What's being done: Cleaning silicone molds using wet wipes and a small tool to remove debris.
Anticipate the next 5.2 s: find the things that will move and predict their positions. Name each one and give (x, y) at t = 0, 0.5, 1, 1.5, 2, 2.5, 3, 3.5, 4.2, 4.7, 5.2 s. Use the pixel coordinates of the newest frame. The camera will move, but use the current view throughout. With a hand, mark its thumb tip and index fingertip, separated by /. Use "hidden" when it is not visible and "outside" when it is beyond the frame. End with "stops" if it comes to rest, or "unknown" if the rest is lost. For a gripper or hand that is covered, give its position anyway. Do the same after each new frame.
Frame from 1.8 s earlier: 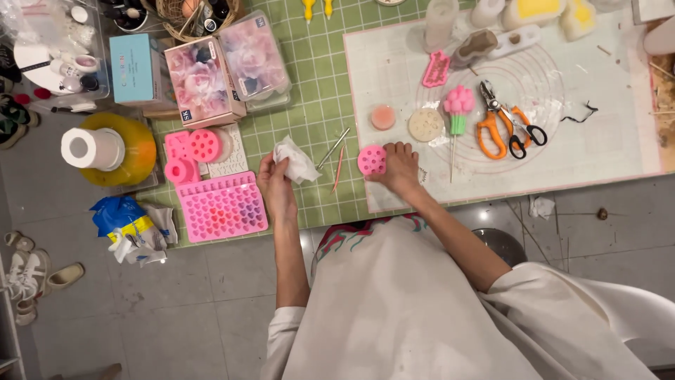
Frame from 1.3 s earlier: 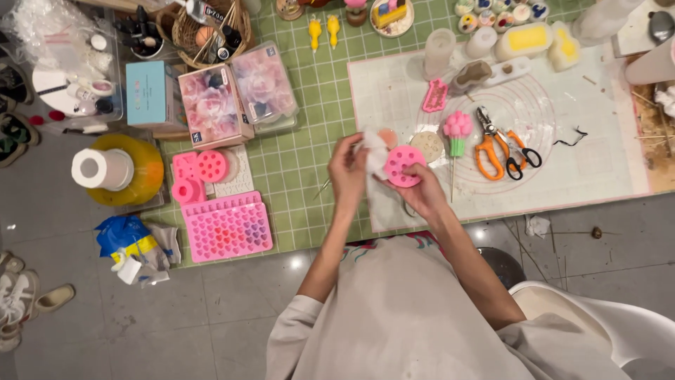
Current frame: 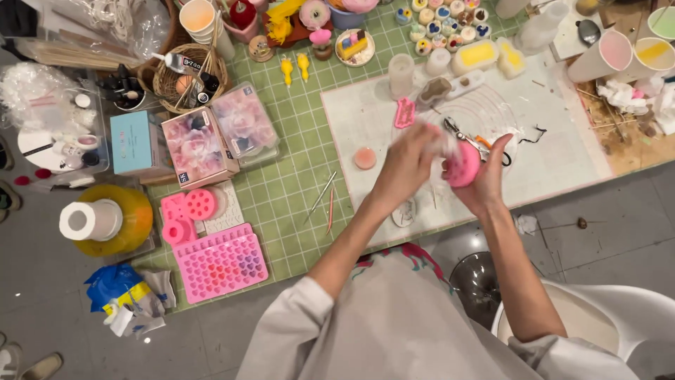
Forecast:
round pink silicone mold with small cavities: (462, 165) (472, 181) (466, 162) (467, 157) (483, 157) (485, 170) (510, 168) (572, 178) (578, 185) (596, 191) (588, 189)
white wet wipe: (444, 145) (484, 164) (476, 161) (469, 159) (447, 228) (462, 168) (487, 205) (570, 197) (522, 204) (534, 213) (572, 212)
left hand: (433, 152)/(443, 137) (473, 176)/(487, 169) (452, 144)/(469, 128) (451, 178)/(467, 165) (440, 211)/(459, 205) (450, 189)/(461, 179) (472, 218)/(488, 208) (549, 220)/(582, 194) (525, 218)/(532, 206) (528, 230)/(545, 211) (551, 233)/(574, 213)
right hand: (512, 138)/(449, 146) (522, 144)/(468, 158) (494, 138)/(454, 132) (484, 131)/(456, 126) (506, 135)/(481, 124) (506, 151)/(481, 136) (542, 147)/(512, 131) (603, 154)/(567, 146) (605, 160)/(565, 154) (623, 169)/(583, 160) (613, 167)/(576, 161)

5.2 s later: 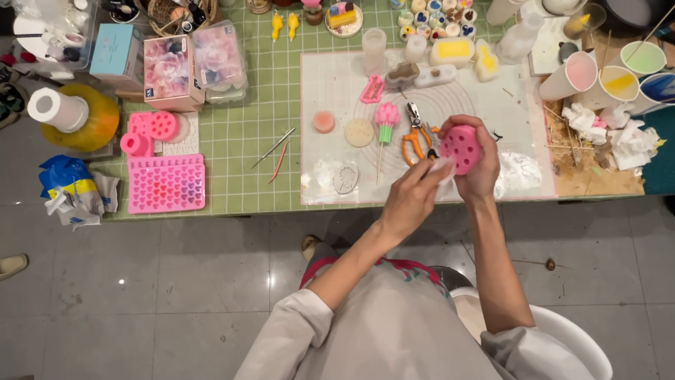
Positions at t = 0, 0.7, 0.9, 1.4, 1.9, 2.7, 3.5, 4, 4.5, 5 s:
round pink silicone mold with small cavities: (460, 149) (454, 148) (459, 149) (444, 154) (391, 155) (375, 150) (365, 162) stops
white wet wipe: (443, 169) (432, 170) (414, 159) (393, 141) (410, 182) (395, 184) (376, 180) (400, 183) (396, 184) (379, 173)
left hand: (425, 188)/(442, 168) (419, 183)/(435, 173) (408, 174)/(423, 164) (394, 146)/(397, 130) (377, 146)/(386, 150) (370, 156)/(371, 151) (356, 161)/(359, 162) (356, 154)/(361, 153) (362, 155)/(368, 155) (357, 153)/(361, 155)
right hand: (481, 128)/(455, 120) (480, 127)/(453, 117) (485, 125)/(462, 116) (463, 129)/(436, 128) (414, 166)/(406, 154) (382, 177)/(384, 161) (377, 184)/(374, 177) (383, 175)/(380, 155) (386, 176)/(382, 160) (383, 179)/(377, 168)

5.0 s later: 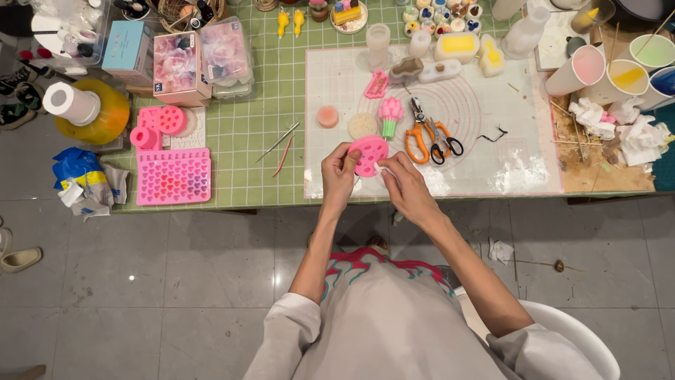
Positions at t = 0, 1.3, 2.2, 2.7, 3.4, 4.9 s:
round pink silicone mold with small cavities: (368, 155) (381, 160) (375, 150) (389, 155) (391, 156) (394, 141)
white wet wipe: (381, 169) (413, 205) (427, 192) (404, 183) (398, 186) (415, 179)
left hand: (360, 149)/(364, 151) (371, 168)/(374, 161) (365, 160)/(365, 155) (378, 166)/(377, 159) (363, 162)/(378, 150) (399, 162)/(398, 155)
right hand: (385, 174)/(379, 164) (403, 185)/(399, 165) (424, 165)/(414, 154) (407, 151)/(397, 160) (395, 165)/(385, 161) (408, 158)/(408, 158)

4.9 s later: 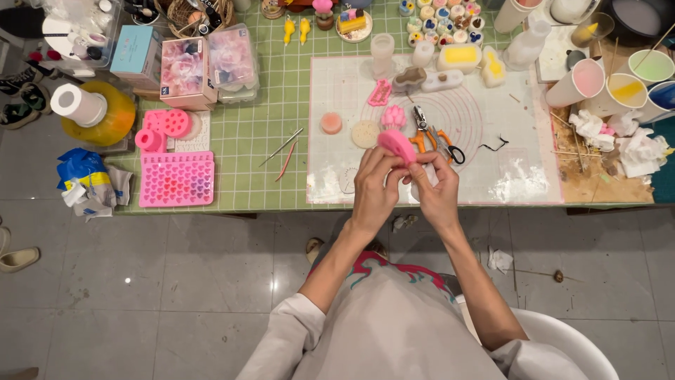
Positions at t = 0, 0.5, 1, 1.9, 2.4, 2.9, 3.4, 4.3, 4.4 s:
round pink silicone mold with small cavities: (398, 147) (405, 150) (411, 161) (390, 168) (382, 159) (395, 165) (388, 166) (394, 171) (394, 171)
white wet wipe: (418, 185) (419, 191) (429, 186) (421, 191) (418, 194) (428, 182) (424, 190) (418, 203) (418, 202)
left hand: (402, 167)/(401, 160) (407, 172)/(401, 166) (359, 157)/(360, 158) (372, 158)/(390, 157) (353, 151)/(378, 150) (371, 159)/(393, 157) (375, 160)/(388, 160) (388, 177)/(395, 168) (386, 178)/(394, 168)
right hand: (412, 164)/(411, 163) (425, 159)/(415, 169) (436, 153)/(423, 154) (411, 162)/(406, 168) (409, 197)/(407, 190) (406, 169)/(409, 158) (402, 167)/(406, 165) (408, 173)/(402, 170) (408, 174)/(403, 170)

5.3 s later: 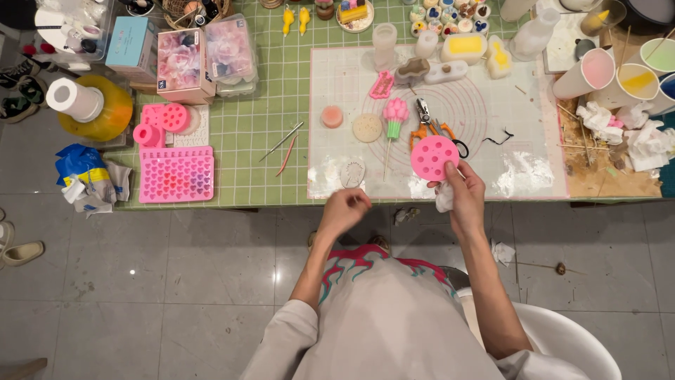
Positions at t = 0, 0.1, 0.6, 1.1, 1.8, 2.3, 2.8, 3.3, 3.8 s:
round pink silicone mold with small cavities: (435, 157) (431, 159) (417, 160) (419, 163) (411, 166) (403, 163) (400, 165) stops
white wet wipe: (444, 196) (440, 197) (421, 200) (421, 202) (434, 199) (421, 182) (418, 184) (441, 179) (437, 186)
left hand: (366, 199)/(367, 202) (374, 206)/(370, 206) (408, 176)/(405, 162) (409, 177)/(409, 169) (385, 167)/(385, 169) (404, 169)/(396, 169) (398, 170)/(393, 170) (392, 169)/(393, 167) (387, 168)/(390, 165)
right hand: (449, 163)/(439, 160) (445, 164)/(438, 160) (428, 169)/(425, 166) (429, 171)/(427, 168) (427, 168)/(420, 164) (413, 183)/(424, 175) (413, 181)/(415, 179) (437, 176)/(434, 161) (441, 179)/(433, 178)

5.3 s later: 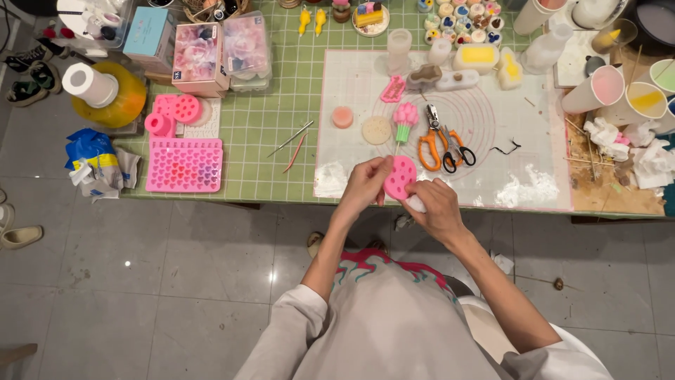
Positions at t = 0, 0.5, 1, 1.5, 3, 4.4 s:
round pink silicone mold with small cavities: (400, 176) (390, 164) (398, 177) (391, 181) (301, 167) (232, 131)
white wet wipe: (417, 203) (425, 197) (427, 184) (415, 181) (324, 193) (243, 164)
left hand: (389, 161)/(396, 170) (380, 161)/(381, 156) (388, 169)/(391, 163) (381, 174)/(384, 168) (291, 154)/(298, 157) (229, 123)/(229, 115)
right hand: (402, 199)/(409, 191) (404, 191)/(416, 194) (405, 176)/(408, 167) (396, 177)/(401, 175) (311, 170)/(308, 177) (239, 139)/(236, 144)

